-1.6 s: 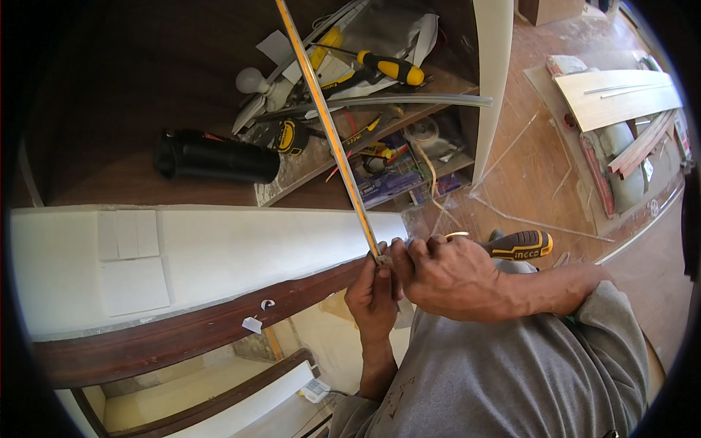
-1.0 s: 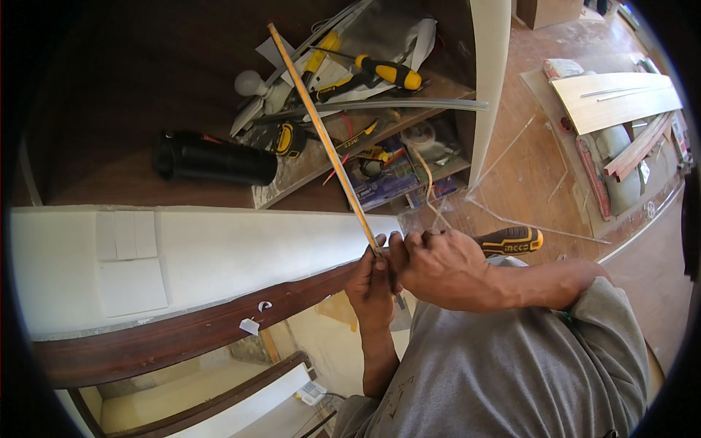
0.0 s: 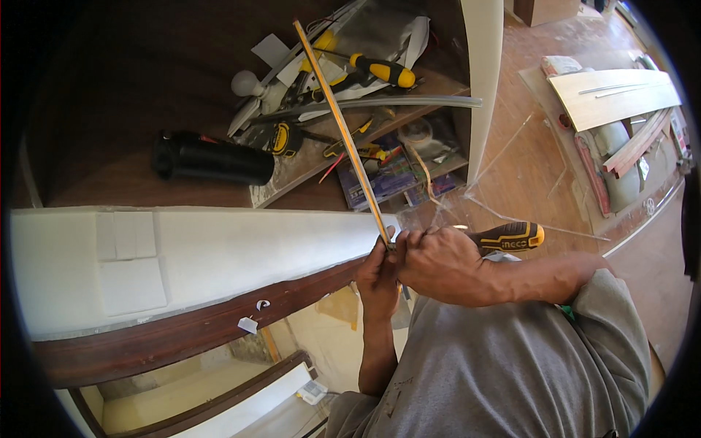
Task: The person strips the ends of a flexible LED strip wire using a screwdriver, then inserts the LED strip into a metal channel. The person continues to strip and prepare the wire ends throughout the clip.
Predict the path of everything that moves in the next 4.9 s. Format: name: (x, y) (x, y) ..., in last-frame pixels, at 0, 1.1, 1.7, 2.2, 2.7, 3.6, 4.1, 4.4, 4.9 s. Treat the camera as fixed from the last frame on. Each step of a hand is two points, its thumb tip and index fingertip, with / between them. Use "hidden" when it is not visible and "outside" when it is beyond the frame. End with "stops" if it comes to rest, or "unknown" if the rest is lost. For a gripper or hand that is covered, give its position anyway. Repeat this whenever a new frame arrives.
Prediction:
metal channel with orange LED strip: (347, 140) (333, 148) (335, 143) (357, 140) (328, 146) (330, 154) (343, 141) (346, 140) (352, 137)
black and yellow INGCO screwdriver: (494, 239) (497, 246) (498, 239) (495, 233) (495, 239) (491, 236) (498, 229) stops
left hand: (391, 252)/(388, 230) (379, 266)/(385, 239) (385, 259)/(389, 235) (392, 250)/(396, 227) (370, 260)/(376, 229) stops
right hand: (415, 263)/(418, 246) (423, 269)/(421, 250) (420, 268)/(425, 250) (428, 259)/(432, 248) (420, 268)/(414, 245) (418, 268)/(421, 255) (424, 267)/(418, 245) (427, 265)/(426, 248) (424, 266)/(427, 260)

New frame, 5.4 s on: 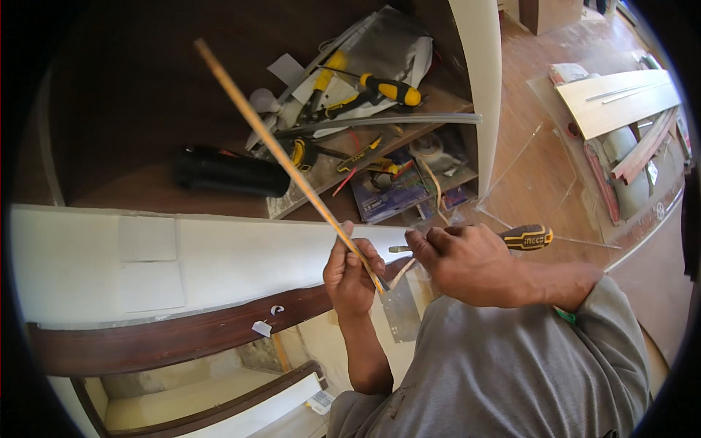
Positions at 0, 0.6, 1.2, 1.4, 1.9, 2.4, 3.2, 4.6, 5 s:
metal channel with orange LED strip: (296, 175) (265, 185) (299, 233) (291, 247) (301, 296) (369, 386) (418, 389) (353, 393) (265, 345)
black and yellow INGCO screwdriver: (507, 240) (417, 254) (466, 274) (465, 279) (482, 290) (521, 279) (527, 244) hidden hidden
left hand: (355, 254)/(350, 224) (351, 246)/(338, 212) (349, 253)/(350, 239) (338, 267)/(340, 253) (359, 326)/(353, 311) (480, 347)/(485, 313) (483, 292)/(486, 280) (461, 348)/(456, 348) (464, 385)/(456, 373)
right hand: (433, 263)/(422, 238) (400, 285)/(404, 265) (451, 295)/(449, 284) (450, 300)/(449, 289) (465, 311)/(461, 298) (509, 309)/(504, 289) (516, 270)/(511, 258) (490, 338)/(470, 322) (465, 348)/(457, 338)

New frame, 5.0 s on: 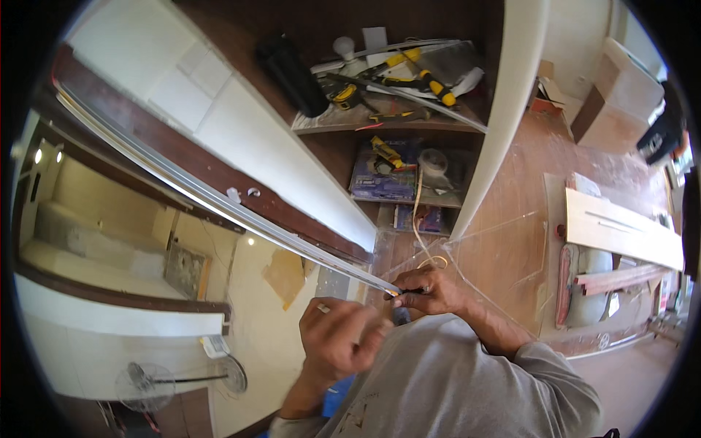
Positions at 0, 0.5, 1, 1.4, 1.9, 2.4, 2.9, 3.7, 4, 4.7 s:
metal channel with orange LED strip: (230, 208) (457, 119) (580, 244) (586, 249) (577, 205) (551, 162) (535, 167) (521, 177) (519, 176) (504, 176)
black and yellow INGCO screwdriver: hidden hidden (504, 276) (510, 277) (502, 276) (505, 232) (546, 306) (545, 305) (544, 303) (541, 284)
left hand: (385, 325)/(385, 304) (399, 261)/(406, 246) (441, 265)/(452, 250) (451, 257)/(452, 250) (473, 256)/(475, 258) (462, 243)/(472, 243) (456, 243)/(465, 238) (451, 244)/(461, 237) (453, 243)/(458, 248) (449, 247)/(460, 241)
right hand: (394, 306)/(390, 295) (417, 291)/(422, 249) (535, 237)/(523, 241) (545, 237)/(535, 243) (519, 216)/(511, 232) (509, 244)/(504, 231) (486, 269)/(487, 249) (482, 264)/(486, 251) (485, 266)/(483, 251) (477, 256)/(479, 246)

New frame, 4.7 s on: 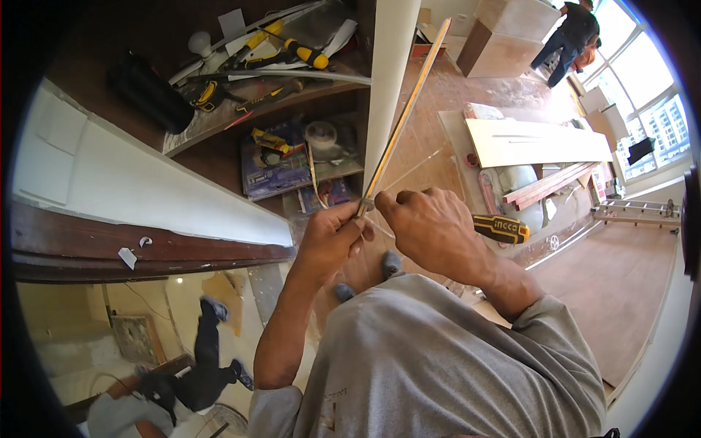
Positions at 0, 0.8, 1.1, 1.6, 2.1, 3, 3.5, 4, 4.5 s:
metal channel with orange LED strip: (403, 123) (409, 127) (405, 128) (391, 123) (391, 122) (382, 130) (384, 132) (394, 128) (471, 102)
black and yellow INGCO screwdriver: (485, 224) (484, 236) (483, 232) (475, 218) (474, 228) (472, 232) (465, 232) (464, 222) (426, 231)
left hand: (365, 219)/(375, 208) (361, 228)/(375, 220) (362, 227)/(372, 232) (358, 226)/(372, 217) (358, 227)/(372, 212) (350, 235)/(364, 213) (357, 237)/(367, 214) (358, 234)/(368, 213) (378, 217)/(390, 186)
right hand: (401, 219)/(400, 208) (397, 235)/(397, 221) (397, 233)/(396, 219) (394, 222)/(387, 211) (394, 236)/(383, 220) (393, 238)/(388, 224) (387, 240)/(387, 226) (392, 235)/(385, 221) (408, 161)/(399, 180)

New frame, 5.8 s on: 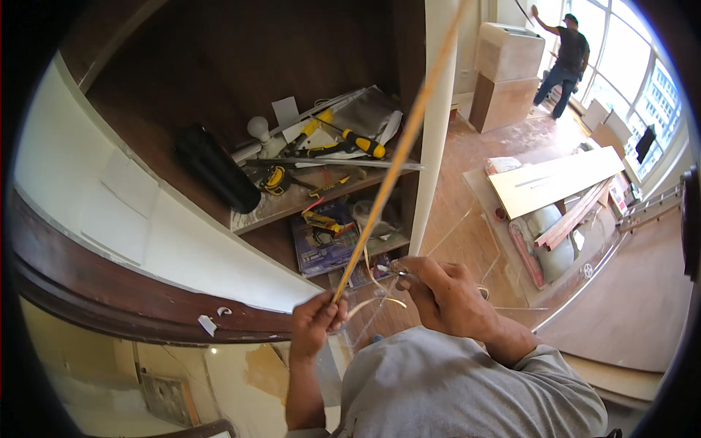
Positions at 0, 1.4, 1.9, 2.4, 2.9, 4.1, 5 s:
metal channel with orange LED strip: (399, 160) (326, 219) (326, 220) (323, 220) (322, 220) (330, 218) (319, 219)
black and yellow INGCO screwdriver: (480, 293) (396, 262) (390, 257) (380, 252) (370, 243) stops
left hand: (339, 305)/(349, 293) (335, 310)/(343, 304) (335, 309)/(344, 304) (336, 308)/(343, 317) (333, 306)/(343, 306) (332, 305)/(343, 295) (332, 304)/(339, 291)
right hand: (408, 287)/(404, 265) (352, 299)/(343, 295) (351, 294)/(342, 292) (343, 296)/(340, 293) (343, 292)/(334, 289) (346, 294)/(331, 295) (346, 291)/(334, 295)

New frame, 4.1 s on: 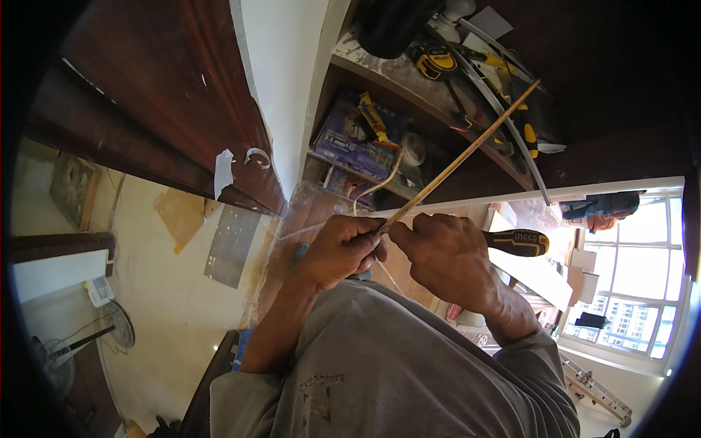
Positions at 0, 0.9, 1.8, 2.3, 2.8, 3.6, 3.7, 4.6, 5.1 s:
metal channel with orange LED strip: (461, 158) (454, 148) (454, 146) (460, 140) (456, 142) (455, 144) (455, 144) (455, 145) (462, 140)
left hand: (377, 236)/(393, 234) (379, 236)/(399, 230) (379, 236)/(398, 232) (383, 237)/(398, 237) (376, 234)/(392, 219) (379, 238)/(394, 239) stops
right hand: (419, 248)/(405, 237) (421, 245)/(405, 238) (422, 244)/(404, 236) (407, 237)/(393, 224) (427, 240)/(412, 226) (420, 249)/(407, 238) (420, 250)/(405, 238) (423, 250)/(409, 236) (400, 251)/(398, 235)

